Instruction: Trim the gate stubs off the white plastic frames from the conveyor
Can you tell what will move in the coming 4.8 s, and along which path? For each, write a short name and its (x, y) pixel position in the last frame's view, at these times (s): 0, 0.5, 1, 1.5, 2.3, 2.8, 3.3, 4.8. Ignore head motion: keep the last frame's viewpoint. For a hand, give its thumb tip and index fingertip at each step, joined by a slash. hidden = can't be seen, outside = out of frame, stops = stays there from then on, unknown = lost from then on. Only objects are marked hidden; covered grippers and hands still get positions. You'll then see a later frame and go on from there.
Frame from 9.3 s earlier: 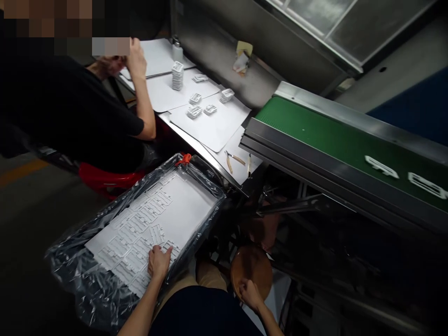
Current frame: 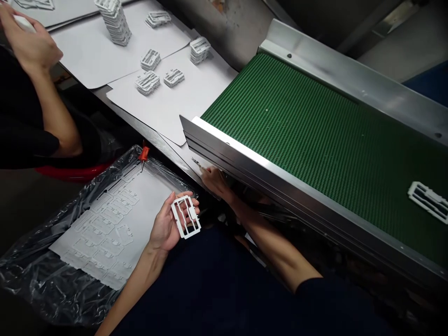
white plastic frame: (186, 217) (209, 218) (220, 224) (223, 244) (233, 258) (237, 261) (237, 265) (242, 255)
beige-handled cutting nippers: hidden (241, 217) (256, 227) (245, 235) (269, 247) (274, 250) (276, 254) (283, 240)
left hand: (178, 195)/(192, 194) (201, 198)/(214, 197) (220, 209)/(219, 210) (233, 229)/(227, 235) (240, 239)/(235, 246) (246, 241)/(240, 248) (246, 245)/(242, 253) (260, 248)/(262, 244)

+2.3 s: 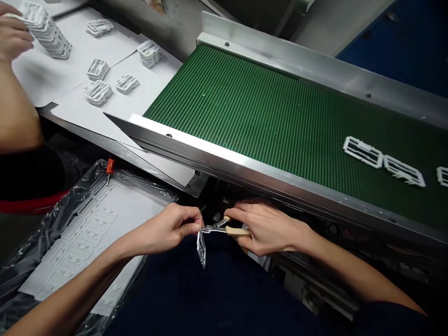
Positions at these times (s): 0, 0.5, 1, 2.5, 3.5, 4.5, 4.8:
white plastic frame: (201, 247) (205, 250) (207, 254) (217, 243) (217, 245) (209, 227) (207, 220)
beige-handled cutting nippers: (225, 227) (227, 228) (227, 231) (241, 218) (245, 229) (249, 213) (247, 220)
left hand: (201, 226)/(196, 235) (207, 228)/(202, 236) (208, 232)/(205, 240) (227, 232)/(232, 228) (236, 236)/(235, 248) (210, 200)/(229, 209) (204, 195)/(225, 200)
right hand: (243, 236)/(230, 222) (247, 237)/(239, 226) (243, 234)/(243, 229) (249, 226)/(243, 218) (259, 238)/(248, 223) (245, 217)/(245, 216) (241, 225)/(242, 223)

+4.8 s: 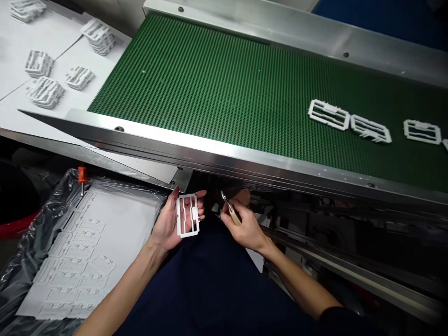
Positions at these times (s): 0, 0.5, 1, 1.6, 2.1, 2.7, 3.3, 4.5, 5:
beige-handled cutting nippers: (230, 208) (228, 215) (201, 223) (227, 207) (232, 207) (221, 209) (221, 211) hidden hidden
left hand: (182, 190)/(205, 192) (180, 191)/(204, 193) (184, 188)/(195, 192) (174, 190)/(198, 191) (178, 190)/(199, 190) (182, 191)/(201, 192) (181, 191)/(203, 193) unknown
right hand: (224, 214)/(225, 212) (217, 222)/(221, 221) (194, 233)/(200, 221) (214, 217)/(213, 211) (219, 215)/(219, 210) (210, 216)/(211, 214) (211, 218)/(211, 215) unknown

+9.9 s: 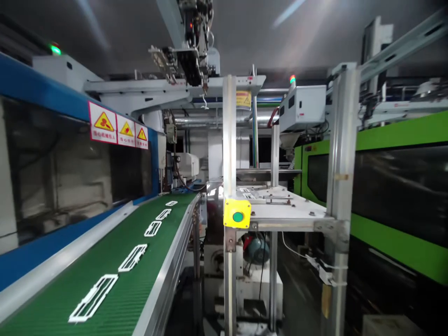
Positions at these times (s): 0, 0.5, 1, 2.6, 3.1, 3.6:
beige-handled cutting nippers: hidden hidden outside (228, 251) (229, 251) outside

